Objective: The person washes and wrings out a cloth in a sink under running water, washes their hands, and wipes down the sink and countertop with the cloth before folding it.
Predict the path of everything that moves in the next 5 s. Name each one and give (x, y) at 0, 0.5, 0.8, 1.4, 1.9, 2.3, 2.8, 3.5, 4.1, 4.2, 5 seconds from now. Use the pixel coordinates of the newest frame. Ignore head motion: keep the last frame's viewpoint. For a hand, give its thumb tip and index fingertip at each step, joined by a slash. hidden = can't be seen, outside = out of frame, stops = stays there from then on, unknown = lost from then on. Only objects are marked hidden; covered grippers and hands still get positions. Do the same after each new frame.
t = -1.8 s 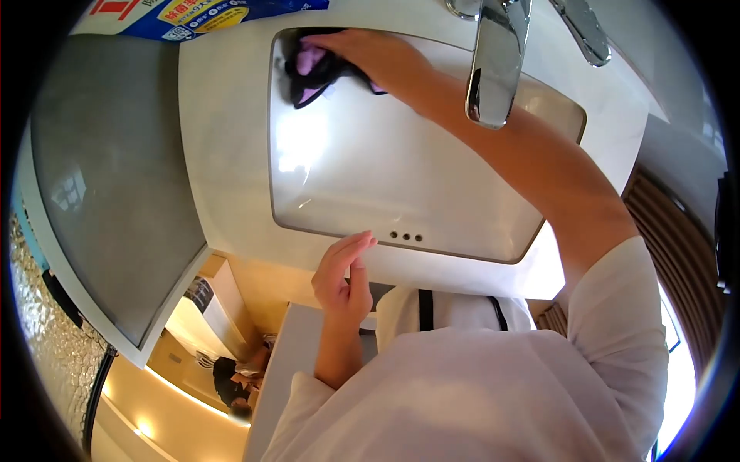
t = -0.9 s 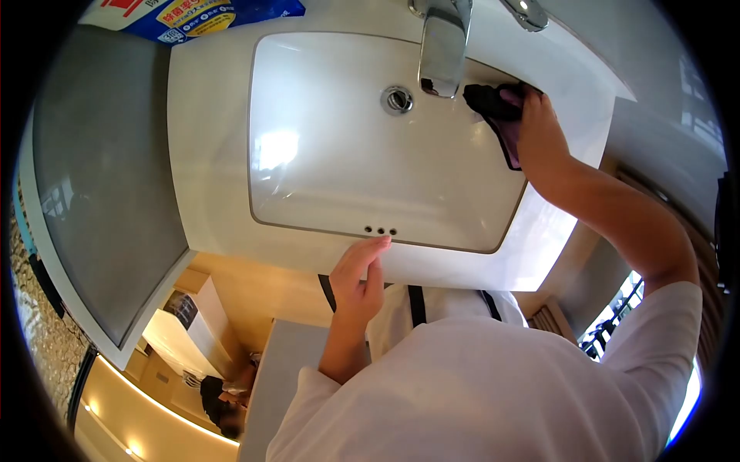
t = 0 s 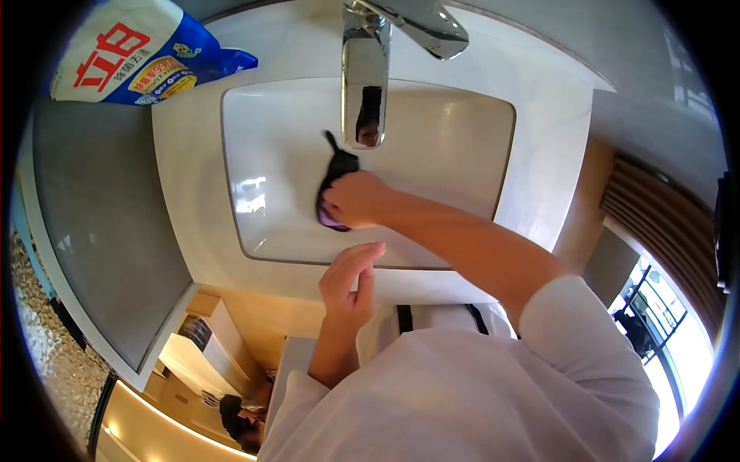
black and purple cloth: (335, 179) (350, 126) (426, 134) (409, 150) (392, 153) (389, 156) (397, 154) (399, 152) hidden hidden hidden
chrome faucet lever handle: (425, 23) (425, 23) (425, 23) (442, 18) outside stops
left hand: (364, 262)/(377, 249) (342, 260)/(354, 247) (314, 188)/(311, 158) (442, 53)/(475, 5) (329, 139)/(316, 121) (378, 112)/(379, 120) (377, 109)/(373, 113) (398, 154)/(394, 129) (382, 143)/(381, 133) (370, 133)/(369, 124) (393, 149)/(396, 117)
right hand: (337, 209)/(344, 207) (364, 140)/(367, 135) (451, 120)/(417, 103) (438, 114)/(381, 101) (403, 132)/(371, 122) (389, 136)/(371, 139) (395, 116)/(365, 115) (403, 92)/(367, 105) (363, 124)/(351, 127) (372, 119)/(352, 121) (388, 116)/(349, 112)

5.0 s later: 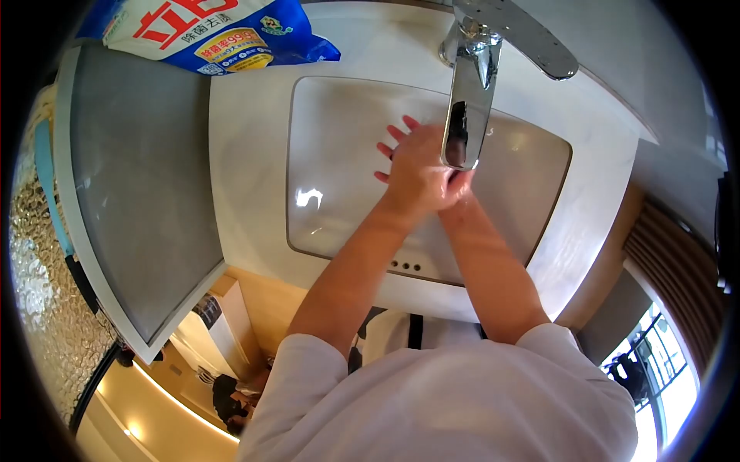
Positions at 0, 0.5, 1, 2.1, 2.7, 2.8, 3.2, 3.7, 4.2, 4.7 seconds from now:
left hand: (460, 168)/(469, 139) (451, 158)/(454, 123) (452, 173)/(458, 136) (451, 177)/(455, 143) (438, 151)/(436, 119) (437, 160)/(438, 130) (443, 167)/(444, 136) (461, 165)/(455, 155) (443, 130)/(440, 131) (435, 155)/(431, 122)
right hand: (455, 134)/(419, 123) (455, 127)/(421, 123) (466, 120)/(437, 120) (461, 132)/(431, 126) (462, 137)/(427, 125) (475, 140)/(439, 127) (460, 132)/(418, 120) (457, 121)/(437, 125) (448, 137)/(430, 136) (464, 139)/(430, 124)

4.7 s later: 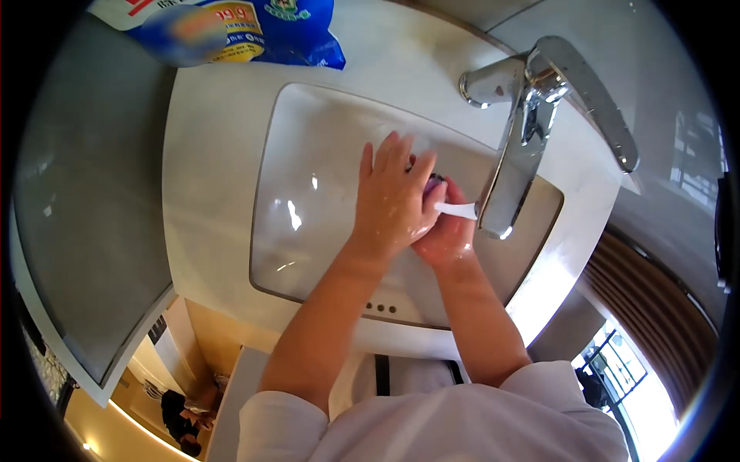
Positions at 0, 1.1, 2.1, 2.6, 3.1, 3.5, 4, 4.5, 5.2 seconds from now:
black and purple cloth: (432, 185) (424, 221) (420, 226) (418, 229) (399, 227) (388, 257) (375, 274) hidden hidden
left hand: (432, 196)/(434, 159) (441, 207)/(448, 165) (449, 210)/(442, 210) (417, 209)/(419, 199) (343, 213)/(352, 159) (354, 235)/(352, 174) (355, 265)/(363, 198) (355, 288)/(379, 220) outside/(260, 372)
right hand: (458, 178)/(421, 156) (437, 170)/(422, 168) (438, 167)/(431, 189) (417, 196)/(398, 189) (410, 229)/(388, 217) (372, 284)/(388, 248) (375, 296)/(369, 276) (343, 329)/(332, 262) outside/(376, 460)

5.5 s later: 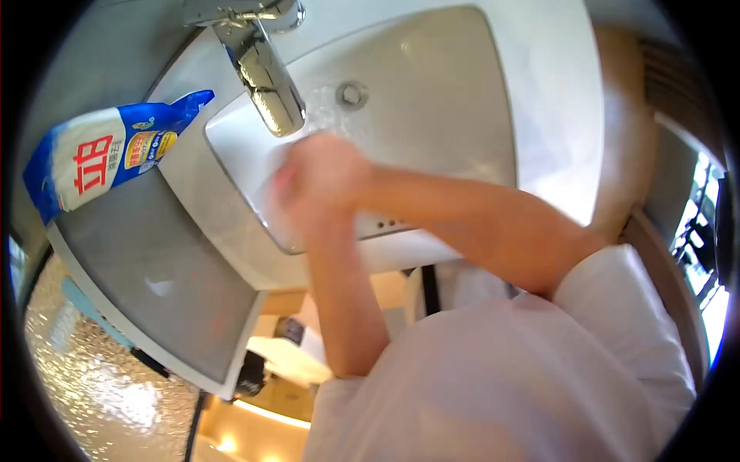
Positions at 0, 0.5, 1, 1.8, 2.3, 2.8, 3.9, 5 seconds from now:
black and purple cloth: hidden (371, 122) (368, 149) (324, 175) (381, 179) (384, 238) (378, 267) (345, 372)
left hand: (272, 189)/(312, 165) (330, 124)/(342, 117) (328, 134)/(333, 134) (325, 193)/(290, 162) (373, 161)/(350, 148) (315, 265)/(312, 244) (284, 293)/(334, 252) (329, 393)/(305, 375)
right hand: (307, 203)/(305, 200) (360, 132)/(361, 124) (338, 132)/(350, 114) (318, 185)/(311, 154) (365, 177)/(357, 165) (385, 198)/(367, 180) (381, 245)/(371, 242) (374, 362)/(366, 353)

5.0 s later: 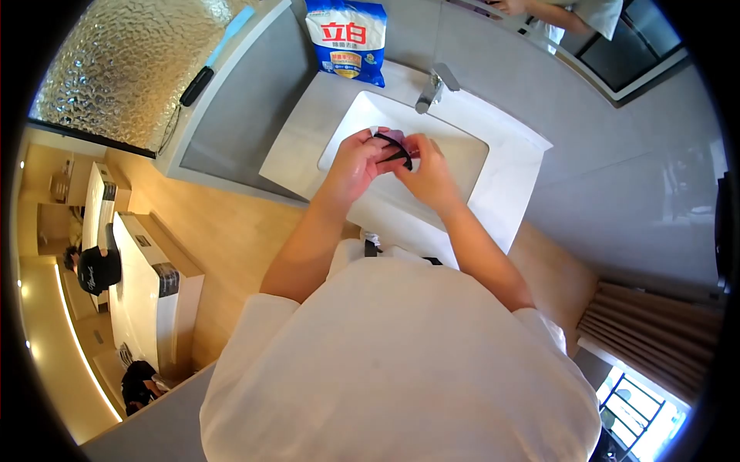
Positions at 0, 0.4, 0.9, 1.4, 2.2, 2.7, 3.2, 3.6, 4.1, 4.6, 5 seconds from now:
black and purple cloth: (393, 148) (399, 147) (424, 160) (434, 160) (463, 144) (429, 175) (447, 182) (470, 178) (499, 167) (454, 151) (494, 175)
left hand: (378, 147)/(388, 131) (379, 147)/(375, 135) (384, 168)/(384, 151) (355, 165)/(353, 157) (402, 134)/(432, 140) (376, 145)/(376, 137) (363, 154)/(368, 145) (408, 181)/(412, 159) (418, 181)/(429, 159) (380, 135)/(382, 123) (388, 155)/(393, 150)
right hand: (403, 157)/(409, 148) (415, 131)/(417, 127) (445, 148)/(442, 127) (476, 138)/(476, 143) (521, 123)/(505, 114) (487, 171)/(486, 156) (495, 185)/(492, 175) (495, 166)/(495, 164) (559, 137)/(555, 129) (520, 169)/(519, 161) (506, 164)/(511, 161)

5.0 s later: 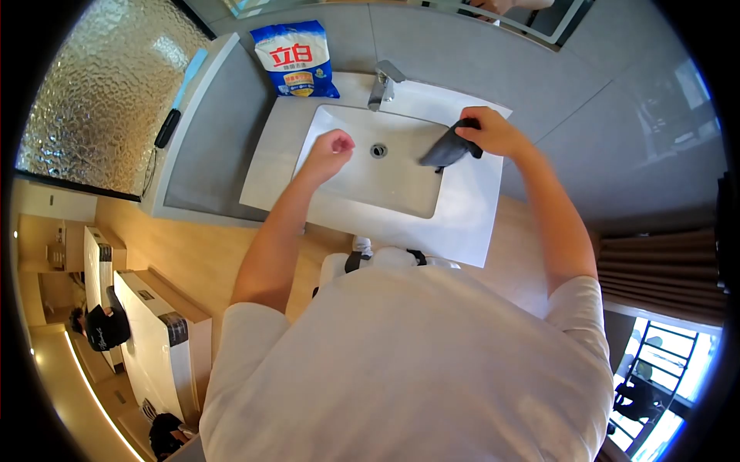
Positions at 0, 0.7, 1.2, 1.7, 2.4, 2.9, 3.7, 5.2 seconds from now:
black and purple cloth: (451, 146) (432, 145) (409, 152) (396, 155) (384, 161) (386, 158) (380, 152) (381, 169)
left hand: (349, 154)/(353, 147) (375, 148)/(385, 156) (351, 151)/(341, 154) (336, 162)/(332, 152) (322, 158)/(322, 152) (319, 164)/(320, 150) (308, 164)/(306, 158) (317, 163)/(324, 165)
right hand: (459, 131)/(464, 128) (476, 108)/(475, 101) (464, 134)/(463, 129) (454, 136)/(449, 127) (440, 140)/(433, 133) (438, 146)/(433, 137) (436, 136)/(431, 128) (432, 148)/(430, 145)

